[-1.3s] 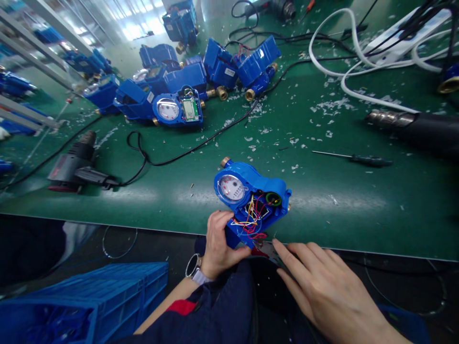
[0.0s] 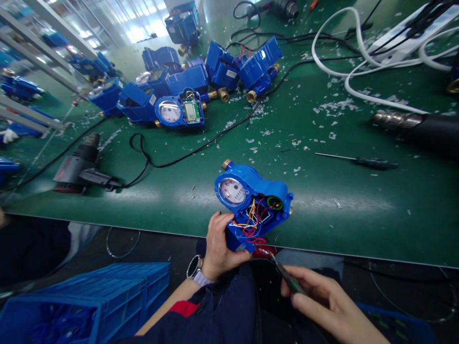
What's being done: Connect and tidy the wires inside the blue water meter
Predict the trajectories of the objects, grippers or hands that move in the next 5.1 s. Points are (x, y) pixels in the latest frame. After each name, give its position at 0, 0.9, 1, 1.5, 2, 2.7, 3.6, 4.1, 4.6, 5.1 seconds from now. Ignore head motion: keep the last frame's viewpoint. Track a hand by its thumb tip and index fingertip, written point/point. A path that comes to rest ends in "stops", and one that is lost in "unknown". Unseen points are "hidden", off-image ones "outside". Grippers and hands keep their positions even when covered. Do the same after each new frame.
dark-handled cutting pliers: (288, 278) (279, 268) (279, 268) (283, 276) (277, 267) (284, 286) (277, 277) (294, 283) (295, 281) (294, 278)
small blue wired module: (239, 239) (238, 239) (238, 239) (238, 238) (238, 238) (239, 238) (248, 242) (254, 251) stops
left hand: (248, 242)/(234, 216) (247, 241)/(234, 216) (246, 241)/(234, 216) (248, 242)/(234, 216) (246, 241)/(234, 217) (249, 242)/(233, 216) (247, 242)/(239, 230) (256, 247)/(248, 245) (260, 249)/(255, 251) (260, 249)/(256, 251)
right hand: (292, 294)/(273, 271) (293, 274)/(275, 251) (293, 274)/(275, 252) (291, 283)/(275, 258) (293, 273)/(273, 251) (291, 302)/(267, 275) (292, 284)/(269, 255) (310, 294)/(288, 261) (305, 293)/(288, 258) (303, 285)/(284, 256)

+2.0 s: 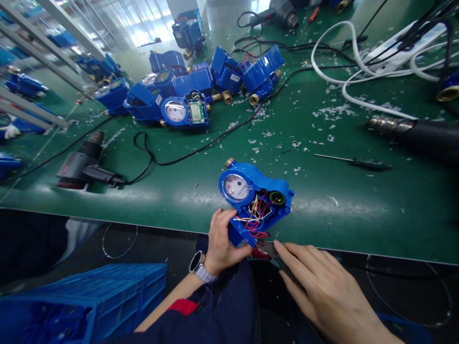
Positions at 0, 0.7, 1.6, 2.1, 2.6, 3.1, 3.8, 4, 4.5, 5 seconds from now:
dark-handled cutting pliers: (278, 260) (285, 277) (278, 268) (295, 274) (296, 272) (294, 270) (295, 270) (293, 269) (293, 271) (293, 266)
small blue wired module: (240, 233) (241, 234) (250, 236) (256, 244) stops
left hand: (247, 238)/(236, 213) (250, 238)/(236, 212) (249, 237)/(241, 226) (258, 242)/(250, 239) (261, 243)/(257, 245) (262, 243)/(258, 245) (262, 244)/(258, 245) (262, 244)/(260, 245) (261, 244)/(259, 245) (259, 244)/(256, 244)
right hand: (293, 265)/(274, 245) (292, 291)/(269, 267) (293, 274)/(270, 247) (310, 284)/(289, 254) (305, 283)/(289, 251) (302, 277)/(284, 251) (302, 277)/(285, 248) (302, 277)/(283, 248) (296, 275)/(278, 250) (299, 272)/(280, 247)

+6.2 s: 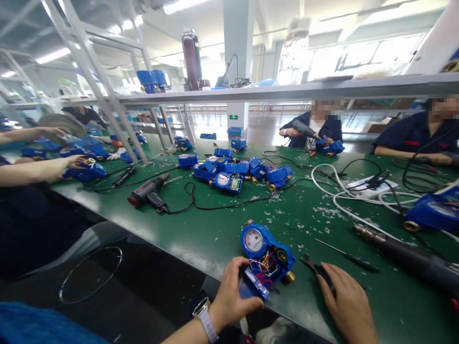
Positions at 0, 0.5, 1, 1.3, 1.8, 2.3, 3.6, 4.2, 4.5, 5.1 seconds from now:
dark-handled cutting pliers: (319, 273) (321, 272) (322, 275) (321, 276) (321, 276) (322, 277) (326, 282) stops
left hand: (259, 294)/(248, 261) (263, 257)/(264, 254) (254, 258)/(254, 260) (232, 239)/(233, 248) (273, 265)/(270, 254) (274, 256)/(265, 255) (267, 255)/(262, 258) (264, 254)/(262, 259) (264, 250)/(261, 254) (226, 231)/(224, 241)
right hand: (320, 280)/(322, 265) (322, 280)/(324, 269) (325, 280)/(324, 271) (326, 280)/(324, 271) (327, 279)/(324, 272) (328, 279)/(325, 272) (274, 288)/(268, 267) (261, 280)/(260, 263) (263, 280)/(262, 264) (281, 297)/(276, 286)

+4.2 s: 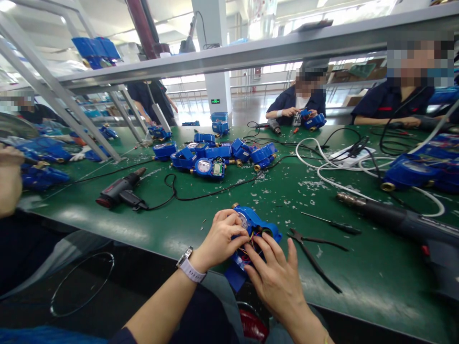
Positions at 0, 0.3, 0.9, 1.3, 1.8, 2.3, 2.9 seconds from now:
small blue wired module: (237, 272) (237, 272) (237, 272) (237, 272) (237, 272) (226, 261) (224, 257)
left hand: (249, 236)/(248, 241) (248, 232)/(246, 236) (207, 219)/(205, 229) (212, 238)/(212, 245) (240, 242)/(240, 246) (228, 234)/(228, 230) (231, 273)/(228, 241)
right hand: (246, 263)/(245, 246) (248, 263)/(247, 246) (268, 276)/(261, 267) (273, 284)/(267, 270) (257, 292)/(252, 266) (244, 304)/(239, 271) (237, 312)/(237, 273)

